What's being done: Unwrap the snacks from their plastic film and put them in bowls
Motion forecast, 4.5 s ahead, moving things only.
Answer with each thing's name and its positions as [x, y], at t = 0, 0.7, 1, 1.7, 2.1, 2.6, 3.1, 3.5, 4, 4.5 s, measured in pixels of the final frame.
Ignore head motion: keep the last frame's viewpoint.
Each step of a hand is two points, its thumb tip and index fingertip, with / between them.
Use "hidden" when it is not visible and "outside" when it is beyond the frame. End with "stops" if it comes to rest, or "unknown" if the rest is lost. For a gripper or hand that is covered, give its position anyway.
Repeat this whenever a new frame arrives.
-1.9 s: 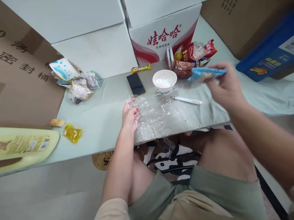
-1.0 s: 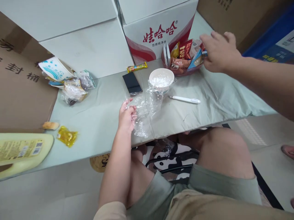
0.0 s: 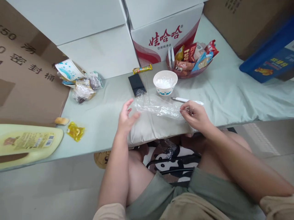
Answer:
clear plastic film: [158, 108] [158, 110] [158, 110] [155, 113] [160, 117] [167, 120] [166, 114] [167, 117] [169, 112] [166, 110]
left hand: [140, 111]/[132, 102] [139, 111]/[134, 111] [135, 103]/[131, 106] [132, 108]/[129, 108] [139, 110]/[136, 103] [158, 112]/[150, 98] [160, 108]/[158, 105] [154, 106]/[153, 109] [162, 113]/[159, 107] [157, 109]/[154, 107]
right hand: [182, 111]/[181, 112] [183, 103]/[186, 107] [184, 102]/[186, 95] [181, 108]/[180, 95] [181, 121]/[172, 107] [171, 115]/[171, 112] [175, 109]/[169, 104] [179, 103]/[175, 101] [173, 107]/[176, 93] [175, 106]/[171, 104]

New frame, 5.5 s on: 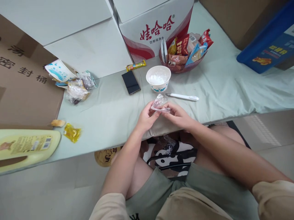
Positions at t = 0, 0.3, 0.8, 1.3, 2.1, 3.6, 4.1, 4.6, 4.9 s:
clear plastic film: [160, 104] [159, 107] [161, 107] [176, 91] hidden hidden hidden hidden hidden
clear plastic film: [77, 90] [77, 90] [77, 90] [77, 90] [77, 90] [78, 93] [132, 103] [147, 102] [146, 101]
yellow snack packet: [78, 92] [78, 92] [78, 92] [78, 92] [78, 92] [78, 93] [133, 104] [147, 102] [144, 101]
white utility knife: [183, 97] [183, 97] [183, 97] [183, 97] [183, 97] [183, 97] [183, 97] [177, 96] [177, 95]
left hand: [162, 111]/[159, 102] [159, 108]/[158, 107] [162, 111]/[158, 107] [153, 106]/[149, 104] [150, 107]/[148, 106] [85, 100]/[75, 95] [127, 103]/[122, 99] [148, 104]/[140, 97] [149, 107]/[140, 98]
right hand: [161, 112]/[163, 112] [161, 109]/[164, 100] [162, 107]/[166, 101] [174, 95]/[182, 95] [145, 69]/[152, 73] [145, 113]/[154, 117] [153, 107]/[158, 107] [179, 97]/[177, 92] [179, 98]/[175, 97]

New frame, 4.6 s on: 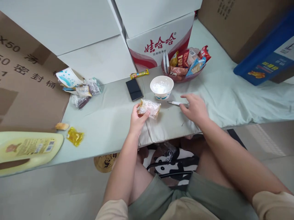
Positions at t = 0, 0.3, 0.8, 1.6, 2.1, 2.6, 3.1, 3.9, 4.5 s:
clear plastic film: [149, 109] [148, 108] [148, 107] [159, 115] [152, 115] [161, 114] [157, 114] [159, 132] [165, 128]
yellow snack packet: [149, 109] [147, 108] [146, 107] [160, 118] [156, 117] [158, 114] [159, 113] [160, 119] [188, 88]
white utility knife: [178, 104] [178, 103] [161, 110] [188, 106] [182, 105] stops
left hand: [150, 111]/[143, 104] [151, 114]/[143, 105] [148, 111]/[141, 105] [158, 117]/[155, 115] [144, 107]/[142, 111] [137, 115]/[133, 108] [138, 120]/[137, 122] [149, 113]/[148, 116] [144, 110]/[145, 114]
right hand: [180, 105]/[179, 100] [180, 106]/[176, 104] [165, 112]/[160, 114] [172, 110]/[168, 107] [165, 120]/[160, 117] [189, 105]/[182, 101] [179, 117]/[177, 119] [167, 124]/[159, 114] [182, 90]/[186, 74]

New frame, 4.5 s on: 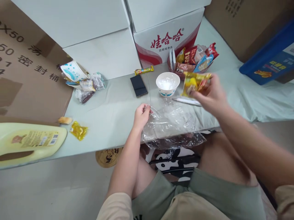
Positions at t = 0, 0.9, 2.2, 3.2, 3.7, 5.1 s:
clear plastic film: [170, 124] [169, 121] [159, 123] [167, 108] [162, 109] [161, 114]
yellow snack packet: [196, 84] hidden [191, 60] stops
left hand: [149, 106]/[150, 109] [149, 105]/[148, 108] [127, 110]/[126, 108] [145, 121]/[143, 122] [138, 104]/[136, 109] [140, 112]/[137, 106]

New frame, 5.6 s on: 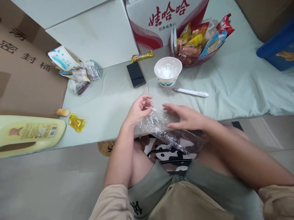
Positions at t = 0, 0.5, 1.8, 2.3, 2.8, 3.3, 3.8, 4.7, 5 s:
clear plastic film: [165, 130] [163, 109] [167, 109] [161, 103] [162, 106] [165, 97] [161, 106] hidden hidden
left hand: [153, 110]/[151, 99] [155, 100]/[155, 100] [157, 104]/[153, 96] [155, 104]/[152, 100] [154, 108]/[151, 100] [161, 103]/[155, 98] [164, 106]/[160, 104] [169, 74]/[171, 73] [143, 52]/[142, 54]
right hand: [169, 123]/[163, 107] [169, 97]/[167, 97] [171, 101]/[175, 81] [170, 100]/[169, 97] [171, 103]/[172, 94] [169, 105]/[172, 105] [164, 107]/[165, 98] [174, 95]/[171, 97] [171, 98]/[168, 100]

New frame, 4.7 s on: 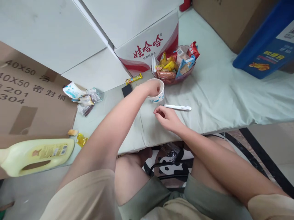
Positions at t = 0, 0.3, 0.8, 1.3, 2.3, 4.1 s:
left hand: [155, 93]/[156, 93] [129, 80]/[129, 81] [137, 98]/[126, 98] [136, 98]/[126, 99] [95, 107]/[89, 103] unknown
right hand: [156, 115]/[155, 115] [154, 117]/[153, 118] [152, 120]/[151, 121] [151, 122]/[151, 123] [147, 127]/[147, 129] [143, 131]/[141, 132]

